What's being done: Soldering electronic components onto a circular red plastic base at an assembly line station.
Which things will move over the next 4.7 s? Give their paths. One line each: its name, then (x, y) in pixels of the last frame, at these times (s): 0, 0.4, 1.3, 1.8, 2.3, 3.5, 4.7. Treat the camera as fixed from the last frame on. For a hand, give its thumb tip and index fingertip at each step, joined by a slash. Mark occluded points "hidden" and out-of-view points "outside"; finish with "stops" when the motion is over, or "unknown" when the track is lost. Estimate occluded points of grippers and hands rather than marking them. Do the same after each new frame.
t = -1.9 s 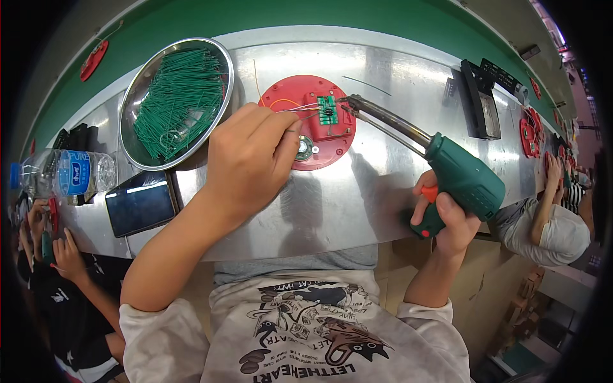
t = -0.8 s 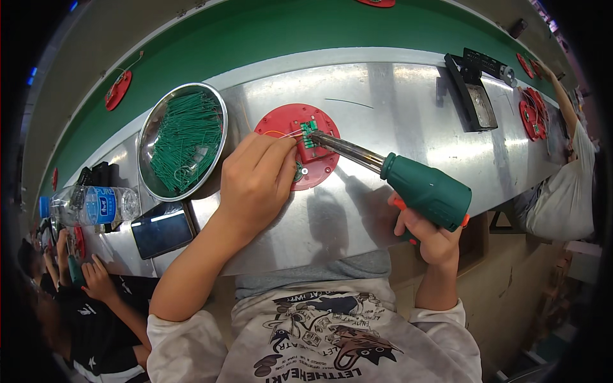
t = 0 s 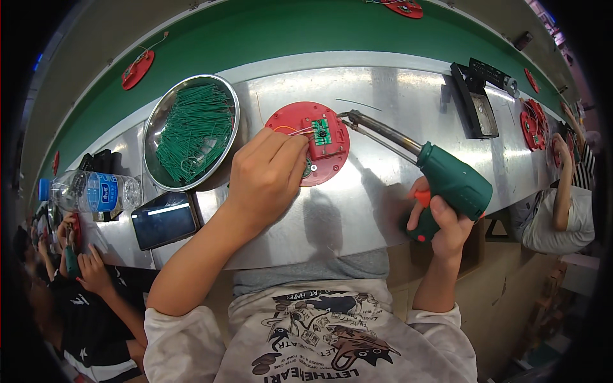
green soldering gun: (448, 178) (461, 173) (488, 179) (487, 179) (491, 180) (487, 176) (430, 234)
round red base with circuit board: (306, 144) (349, 138) outside stops
round red base with circuit board: (138, 69) (138, 69) (150, 60) (245, 24) (302, 171) (311, 157) (311, 157)
left hand: (303, 150)/(304, 141) (305, 153)/(304, 143) (183, 33)/(174, 26) (225, 41)/(235, 31) (274, 156)/(297, 161) (210, 92)/(213, 85) (299, 165)/(303, 155)
right hand: (436, 199)/(427, 167) (454, 189)/(440, 160) (481, 186)/(463, 175) (479, 186)/(459, 177) (484, 187)/(464, 175) (482, 184)/(462, 174) (407, 252)/(412, 228)

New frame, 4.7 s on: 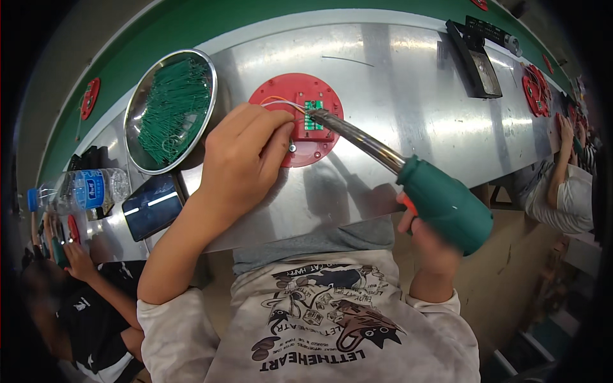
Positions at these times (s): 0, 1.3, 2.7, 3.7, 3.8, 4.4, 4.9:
green soldering gun: (437, 199) (449, 184) (441, 187) (473, 161) (475, 149) (475, 146) (491, 153)
round red base with circuit board: (296, 120) (296, 120) (296, 120) (296, 120) (296, 120) (308, 120) outside
left hand: (287, 129)/(290, 118) (292, 127)/(296, 117) (291, 129)/(299, 116) (289, 135)/(300, 113) (289, 136)/(301, 114) (283, 133)/(297, 106) outside
right hand: (412, 220)/(417, 192) (428, 210)/(418, 181) (420, 214)/(412, 177) (455, 181)/(442, 149) (465, 166)/(443, 141) (464, 156)/(448, 131) (484, 160)/(462, 148)

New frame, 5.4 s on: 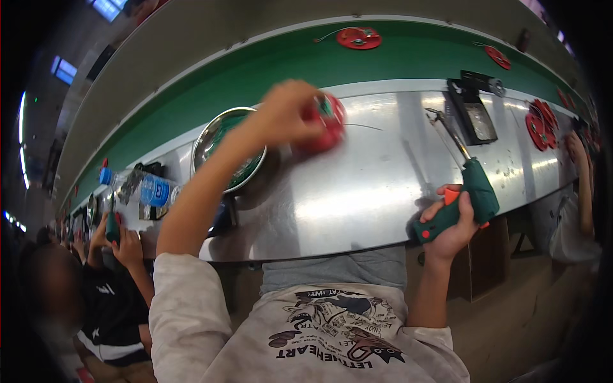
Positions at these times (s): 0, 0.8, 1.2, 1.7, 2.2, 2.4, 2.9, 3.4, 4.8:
green soldering gun: (477, 186) (474, 183) (472, 181) (441, 212) (417, 214) (418, 210) (420, 208) (429, 202) (419, 212)
round red base with circuit board: (317, 123) (313, 176) stops
left hand: (313, 126)/(318, 99) (243, 120)/(245, 113) (250, 139)/(253, 134) (299, 174)/(302, 166) (312, 179)/(310, 174) (312, 178)/(310, 175) (312, 178)/(310, 175) (313, 177)/(311, 174) (310, 180)/(314, 171)
right hand: (467, 193)/(450, 185) (466, 192)/(448, 186) (464, 192)/(446, 186) (422, 229)/(421, 196) (401, 236)/(399, 212) (404, 233)/(399, 209) (405, 229)/(401, 207) (411, 225)/(407, 202) (404, 235)/(401, 208)

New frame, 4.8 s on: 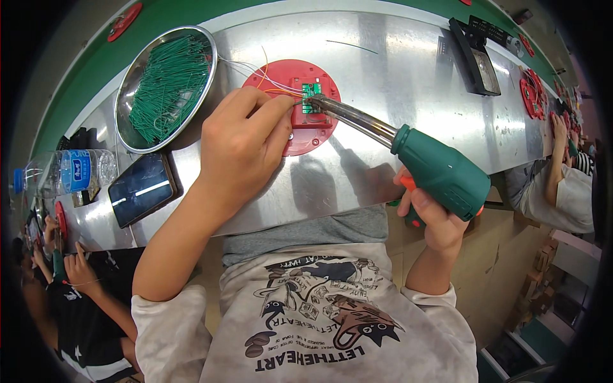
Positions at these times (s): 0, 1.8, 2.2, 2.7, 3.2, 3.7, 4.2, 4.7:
green soldering gun: (435, 169) (443, 161) (471, 157) (479, 118) (476, 117) (479, 110) (489, 129) (487, 127)
round red base with circuit board: (291, 107) (291, 107) (291, 107) (291, 107) (298, 108) (287, 110) (312, 183) hidden
round red base with circuit board: (125, 21) (125, 21) (125, 21) (125, 21) (125, 21) (125, 21) (125, 21) outside
left hand: (284, 114)/(290, 101) (282, 119)/(292, 99) (283, 118)/(293, 100) (276, 117)/(287, 99) (306, 117)/(301, 109) (309, 110)/(286, 45) (325, 185)/(350, 151) outside
right hand: (414, 195)/(409, 159) (423, 188)/(413, 155) (446, 180)/(435, 137) (472, 131)/(442, 118) (471, 124)/(449, 115) (474, 119)/(454, 107) (482, 135)/(460, 122) (479, 133)/(457, 124)

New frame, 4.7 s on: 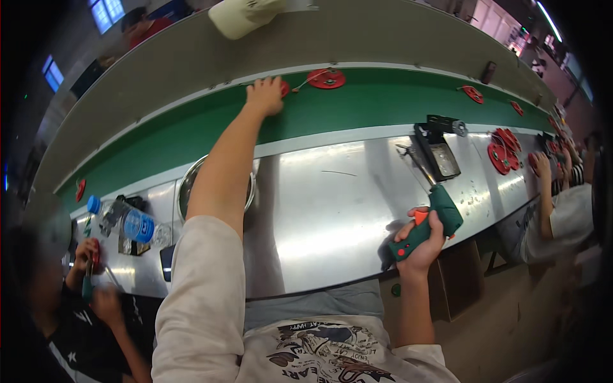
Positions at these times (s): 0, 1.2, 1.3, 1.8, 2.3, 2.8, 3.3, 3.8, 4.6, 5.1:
green soldering gun: (443, 207) (450, 205) (446, 204) (446, 205) (443, 204) (423, 235) (397, 269) (400, 260) (409, 263) (402, 265)
round red base with circuit board: (280, 89) (316, 223) (298, 234) (293, 230) stops
left hand: (278, 99)/(278, 80) (318, 205)/(317, 196) (305, 222)/(303, 213) (230, 184)/(230, 181) (230, 175)/(232, 169) (254, 199)/(262, 189) (291, 237)/(290, 232) (290, 237)/(290, 233) (290, 236)/(293, 225) (291, 235)/(296, 226)
right hand: (438, 213)/(420, 212) (442, 212)/(426, 209) (441, 211)/(425, 207) (441, 212)/(425, 207) (439, 211)/(422, 208) (408, 252)/(399, 226) (379, 288)/(385, 259) (382, 283)/(384, 257) (390, 281)/(389, 257) (382, 286)/(385, 256)

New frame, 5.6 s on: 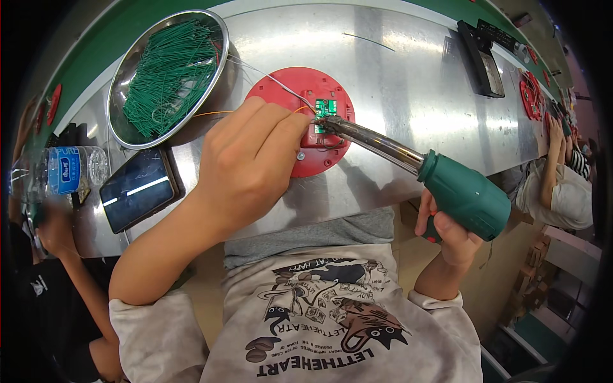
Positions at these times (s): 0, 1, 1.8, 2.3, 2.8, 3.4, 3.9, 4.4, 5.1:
green soldering gun: (460, 191) (498, 135) (501, 147) (492, 141) (495, 136) (492, 130) (496, 132) (502, 133) hidden
round red base with circuit board: (299, 122) (313, 112) (335, 15) outside stops
left hand: (290, 136)/(302, 116) (298, 142)/(309, 111) (267, 107)/(284, 57) (318, 172)/(333, 132) (338, 173)/(333, 139) (340, 171)/(333, 140) (337, 176)/(331, 137) stops
right hand: (438, 219)/(433, 186) (490, 149)/(464, 132) (490, 149)/(471, 139) (483, 144)/(461, 132) (497, 149)/(473, 135) (495, 146)/(474, 136) (495, 146)/(472, 135) (503, 156)/(483, 143) unknown

